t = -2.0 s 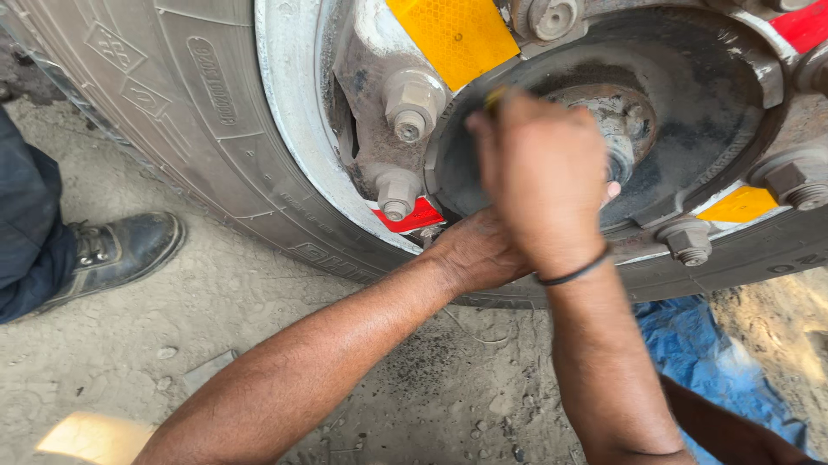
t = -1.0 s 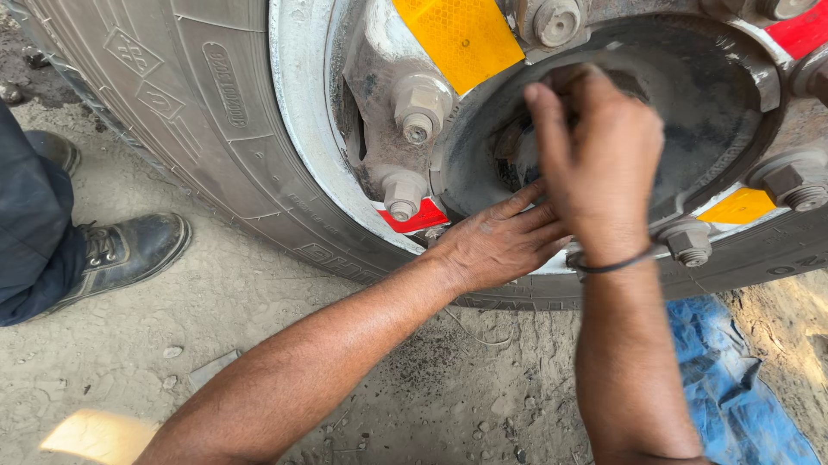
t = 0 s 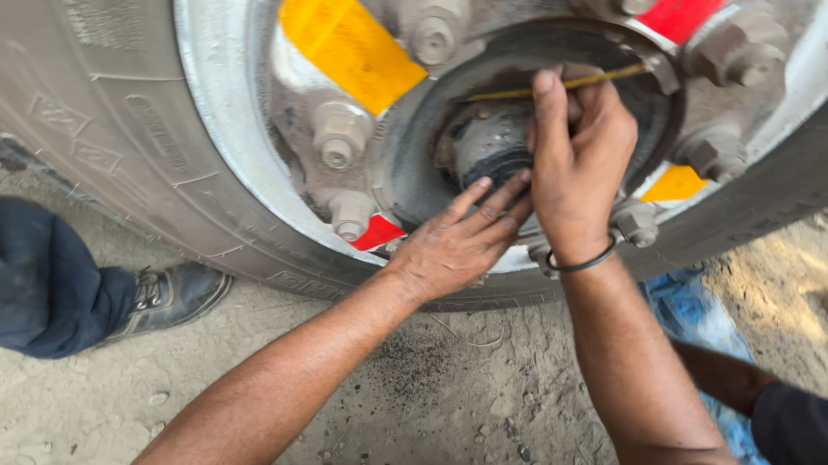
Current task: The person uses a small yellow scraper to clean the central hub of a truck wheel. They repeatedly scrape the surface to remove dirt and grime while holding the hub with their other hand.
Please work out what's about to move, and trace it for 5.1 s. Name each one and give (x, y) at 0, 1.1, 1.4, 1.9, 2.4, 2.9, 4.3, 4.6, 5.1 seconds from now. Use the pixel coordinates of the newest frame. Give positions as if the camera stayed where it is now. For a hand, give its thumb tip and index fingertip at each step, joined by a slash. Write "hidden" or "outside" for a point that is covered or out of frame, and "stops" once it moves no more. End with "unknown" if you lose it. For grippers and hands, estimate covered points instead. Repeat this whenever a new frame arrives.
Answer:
thin yellow scraper blade: (559, 85) (645, 117) (666, 116) (666, 110) (661, 97) (686, 98) (696, 87) (686, 88) (706, 69)
left hand: (506, 238)/(517, 216) (510, 237)/(504, 228) (510, 237)/(503, 227) (509, 239)/(500, 231) (508, 239)/(504, 226) stops
right hand: (575, 61)/(567, 80) (653, 104)/(635, 103) (666, 104)/(651, 102) (658, 111)/(646, 91) (637, 85)/(633, 65) (645, 85)/(635, 82) (642, 99)/(646, 82) (643, 95)/(646, 79) (633, 79)/(636, 63)

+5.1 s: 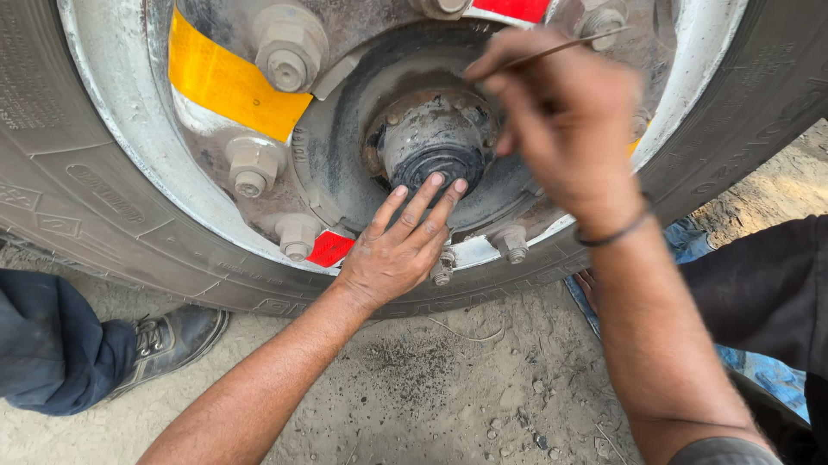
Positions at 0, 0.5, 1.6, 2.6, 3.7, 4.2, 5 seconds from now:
thin yellow scraper blade: (546, 52) (556, 40) (542, 55) (518, 81) (430, 126) (371, 117) (378, 124)
right hand: (486, 72)/(479, 58) (504, 70)/(500, 48) (516, 89)/(513, 72) (468, 88)/(477, 67) (412, 125)/(415, 113) (358, 137)/(352, 125) (373, 140)/(369, 127)

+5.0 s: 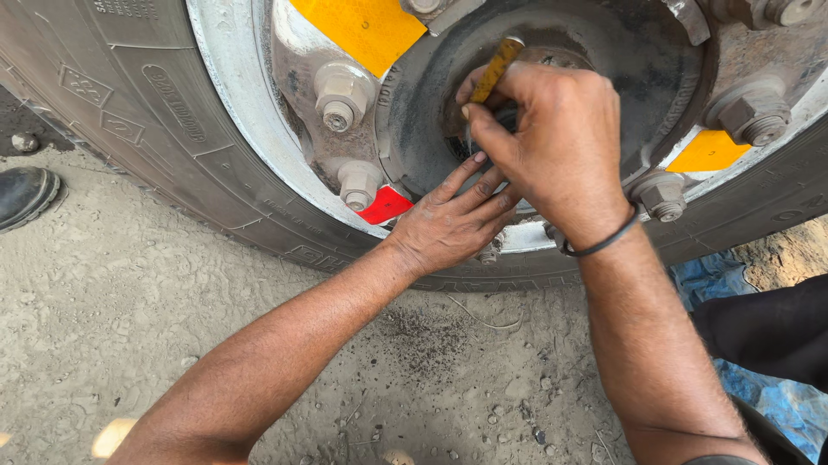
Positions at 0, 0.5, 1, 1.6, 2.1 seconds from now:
thin yellow scraper blade: (489, 80) (468, 74) (456, 92) (456, 89) (446, 79)
right hand: (477, 97)/(480, 81) (456, 106)/(457, 86) (446, 111)/(448, 92) (442, 117)/(451, 103) (434, 118)/(443, 101)

